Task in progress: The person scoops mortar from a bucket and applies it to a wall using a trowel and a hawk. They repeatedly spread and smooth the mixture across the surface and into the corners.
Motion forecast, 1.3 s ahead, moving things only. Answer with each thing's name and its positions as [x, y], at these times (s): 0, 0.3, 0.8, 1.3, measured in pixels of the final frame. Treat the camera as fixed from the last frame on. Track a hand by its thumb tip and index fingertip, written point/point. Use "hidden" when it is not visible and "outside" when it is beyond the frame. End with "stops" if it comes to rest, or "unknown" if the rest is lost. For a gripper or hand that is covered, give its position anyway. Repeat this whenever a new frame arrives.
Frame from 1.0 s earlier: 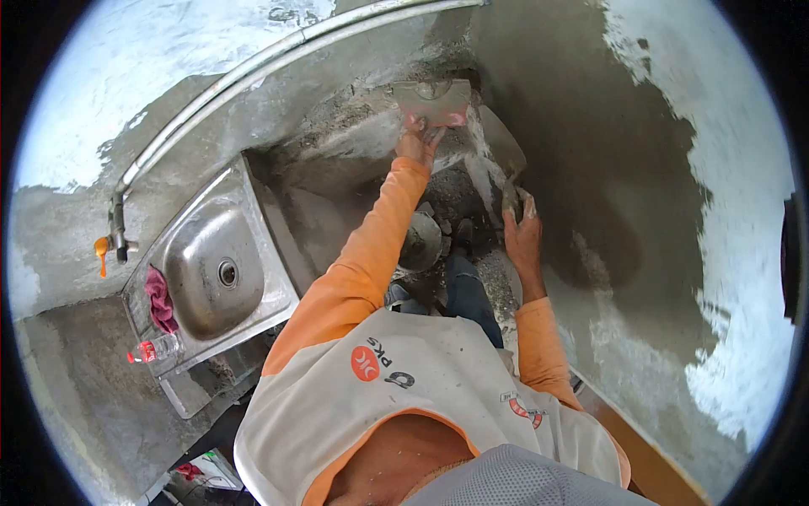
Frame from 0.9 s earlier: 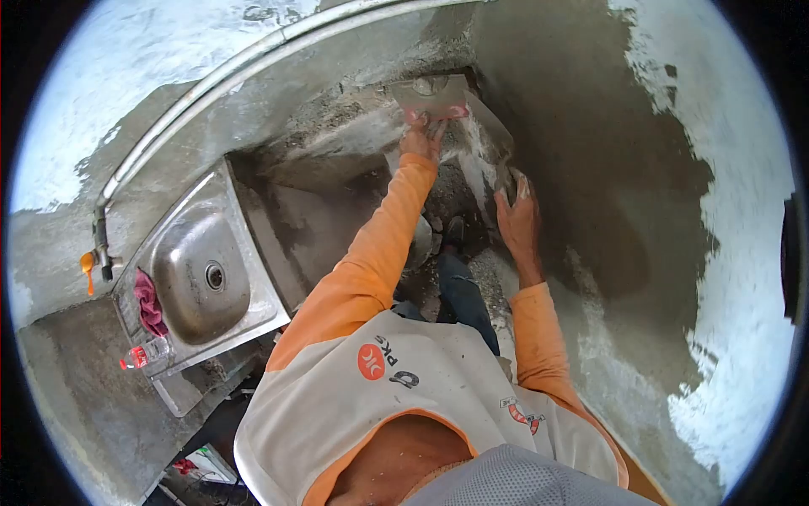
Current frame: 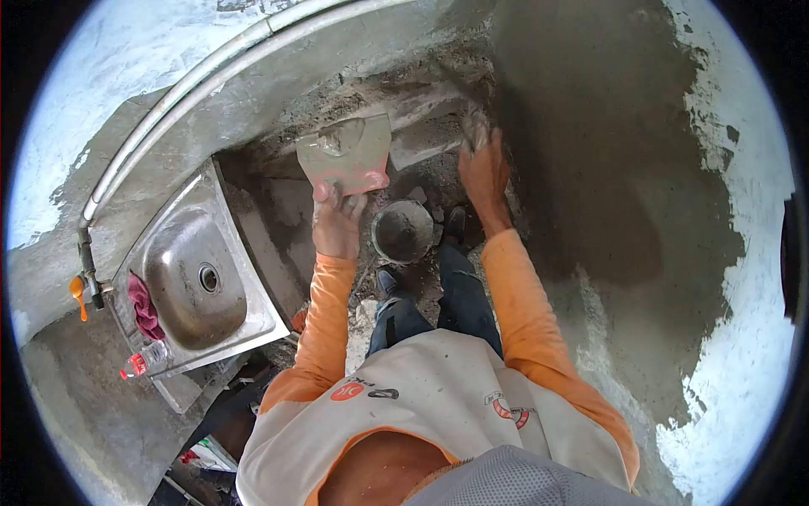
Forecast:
pink mortar-covered plastering hawk: [344, 154] [382, 144] [443, 70] [453, 72]
metal mortar trowel: [465, 108] [477, 137] [504, 118] [501, 80]
left hand: [327, 195]/[329, 178] [368, 179]/[366, 160] [442, 98]/[436, 87] [450, 92]/[442, 86]
right hand: [463, 142]/[477, 123] [475, 185]/[494, 165] [519, 166]/[538, 142] [514, 122]/[525, 93]

